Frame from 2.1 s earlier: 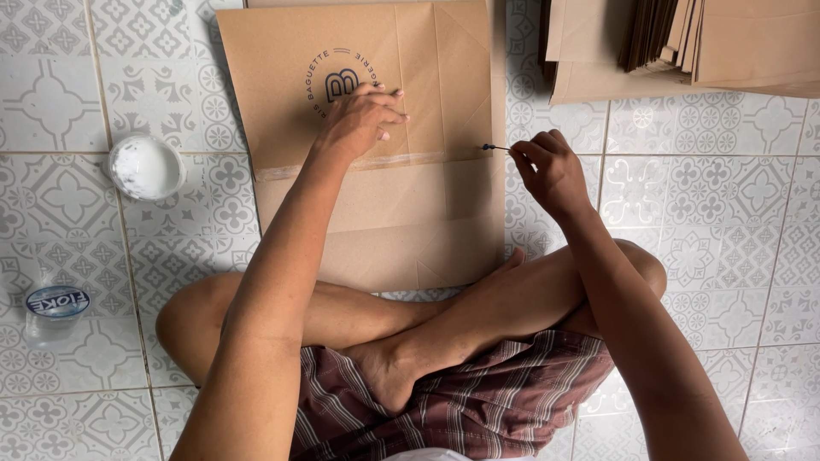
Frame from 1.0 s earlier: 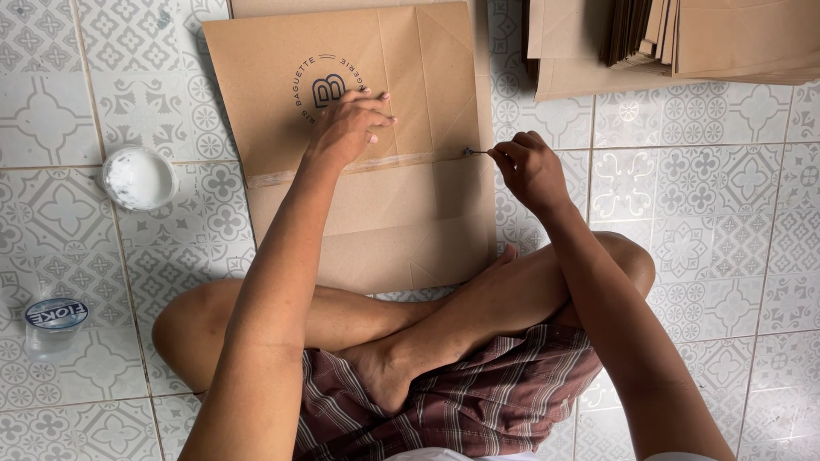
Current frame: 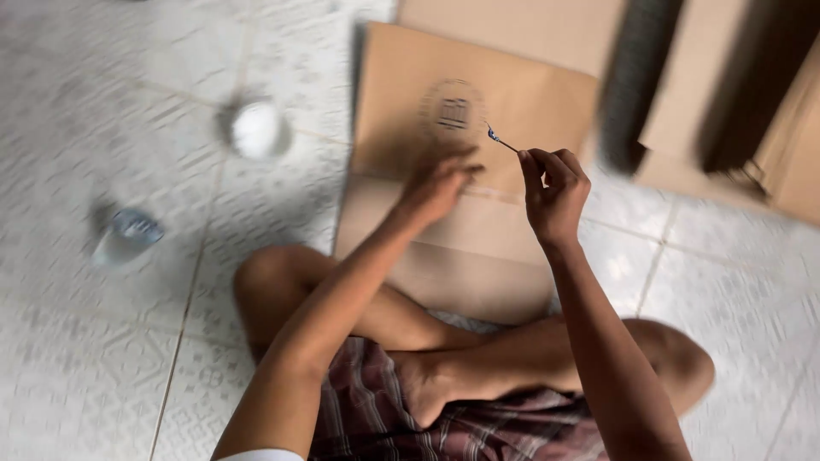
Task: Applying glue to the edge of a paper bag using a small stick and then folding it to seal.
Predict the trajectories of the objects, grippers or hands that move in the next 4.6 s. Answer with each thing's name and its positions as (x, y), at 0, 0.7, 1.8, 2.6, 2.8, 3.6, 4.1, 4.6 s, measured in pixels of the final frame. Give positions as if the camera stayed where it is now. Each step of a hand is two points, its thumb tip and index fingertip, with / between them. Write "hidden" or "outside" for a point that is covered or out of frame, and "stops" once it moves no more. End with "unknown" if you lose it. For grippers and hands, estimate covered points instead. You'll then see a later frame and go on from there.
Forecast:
small dark glue stick: (504, 143) (277, 114) (267, 117) (267, 121) (265, 119) (275, 132) (273, 120) (336, 121)
left hand: (472, 176)/(479, 166) (413, 196)/(415, 204) (388, 260)/(391, 257) (453, 217)/(456, 205) (462, 219)/(464, 206) (469, 207)/(474, 190) (464, 208)/(469, 186) (445, 190)/(450, 156)
right hand: (528, 155)/(525, 160) (292, 113)/(291, 113) (277, 113)/(285, 122) (280, 118)/(284, 124) (282, 115)/(283, 117) (285, 127)/(291, 132) (292, 116)/(294, 116) (353, 125)/(354, 132)

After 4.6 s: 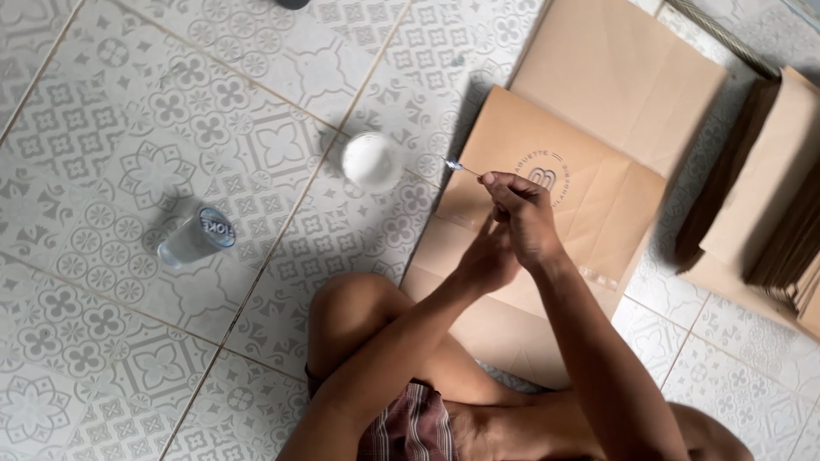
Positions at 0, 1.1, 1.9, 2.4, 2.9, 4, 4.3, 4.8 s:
small dark glue stick: (466, 170) (616, 283) (620, 284) (617, 285) (623, 287) (625, 289) (636, 291) (624, 290)
left hand: (527, 248)/(538, 219) (528, 262)/(532, 208) (528, 266)/(531, 210) (529, 266)/(531, 211) (529, 266)/(530, 210) (532, 267)/(529, 211) (521, 271)/(532, 214) (520, 271)/(535, 213)
right hand: (485, 178)/(480, 184) (635, 292)/(635, 290) (636, 293)/(636, 291) (633, 291)/(631, 291) (639, 294)/(638, 294) (641, 296)/(641, 296) (651, 297)/(650, 298) (642, 298)/(640, 299)

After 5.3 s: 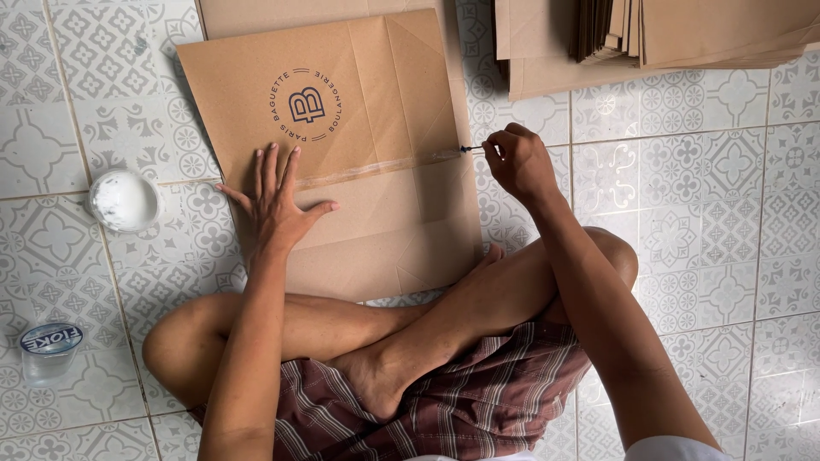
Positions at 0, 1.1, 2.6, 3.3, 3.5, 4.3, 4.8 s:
small dark glue stick: (473, 149) (458, 151) (430, 157) (447, 154) (438, 154) (464, 149) (460, 152)
right hand: (490, 145)/(488, 147) (473, 149)/(475, 150) (447, 154)/(448, 153) (461, 154)/(460, 151) (454, 155)/(453, 152) (480, 147)/(478, 145) (479, 150)/(475, 148)

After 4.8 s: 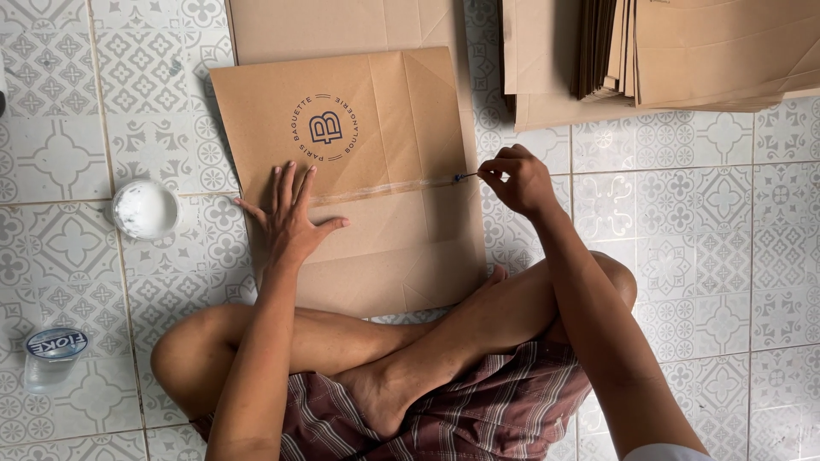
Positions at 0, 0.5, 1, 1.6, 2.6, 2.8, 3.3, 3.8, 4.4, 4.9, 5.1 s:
small dark glue stick: (468, 175) (471, 170) (427, 181) (434, 177) (182, 192) (160, 205) (169, 207) stops
brown Paris Baguette paper bag: (356, 179) (356, 179) (356, 179) (356, 179) (356, 179) (356, 179) (353, 173) (369, 168) stops
left hand: (346, 221)/(314, 168) (347, 221)/(314, 167) (345, 221)/(313, 168) (347, 222)/(313, 168) (292, 253)/(272, 221) (289, 253)/(270, 223) (274, 242)/(253, 220) (284, 228)/(261, 200) stops
right hand: (485, 174)/(482, 172) (486, 168)/(484, 168) (440, 183)/(441, 182) (451, 175)/(450, 176) (196, 192)/(199, 188) (169, 205)/(179, 203) (405, 208)/(419, 196) (468, 246)/(484, 226) (468, 212)/(492, 180) (454, 193)/(476, 165) (457, 189)/(480, 163)

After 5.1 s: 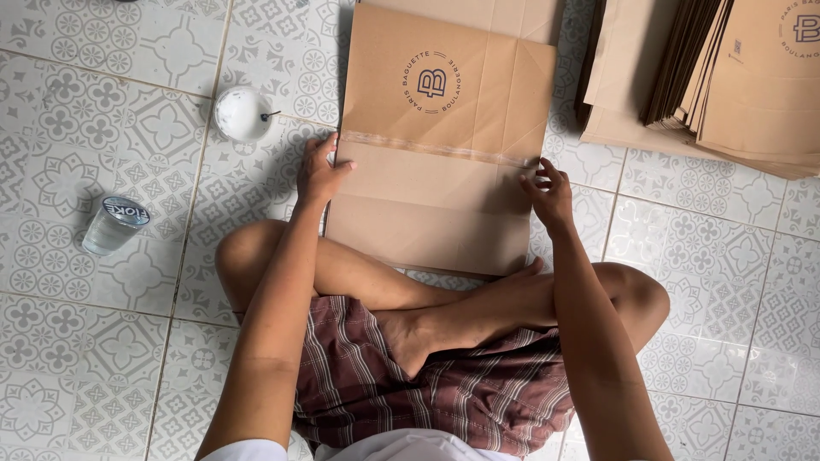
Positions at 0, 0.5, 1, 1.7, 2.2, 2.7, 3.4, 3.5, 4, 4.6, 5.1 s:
brown Paris Baguette paper bag: (441, 140) (440, 139) (440, 142) (444, 127) (445, 121) stops
left hand: (353, 165)/(337, 135) (329, 198)/(326, 181) (325, 206)/(335, 186) (344, 176)/(330, 183) (353, 166)/(333, 139) (353, 163)/(337, 141) (353, 158)/(341, 141) (352, 156)/(342, 139) (346, 153)/(337, 139) (344, 150)/(337, 141) (341, 147)/(336, 138)
right hand: (520, 177)/(543, 161) (528, 226)/(533, 205) (545, 237)/(529, 212) (536, 191)/(539, 205) (524, 184)/(549, 168) (520, 177)/(540, 168) (531, 174)/(543, 172) (533, 171)/(543, 171) (532, 170)/(540, 169) (534, 167)/(537, 170) (480, 160)/(500, 137)

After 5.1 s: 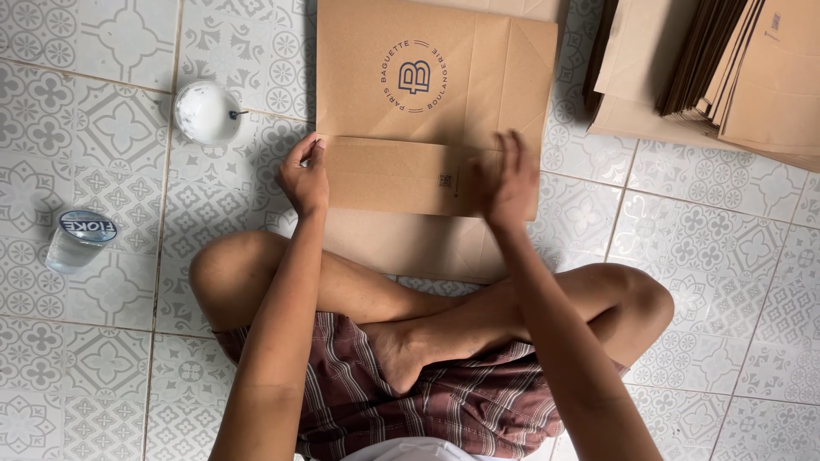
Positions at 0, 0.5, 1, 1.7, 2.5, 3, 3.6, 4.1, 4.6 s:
right hand: (475, 158)/(498, 133) (372, 192)/(382, 151) (343, 195)/(348, 151) (407, 195)/(400, 153) (478, 167)/(516, 132) (507, 165)/(539, 140) (512, 165)/(541, 140) (524, 160)/(539, 151) (526, 163)/(541, 159)

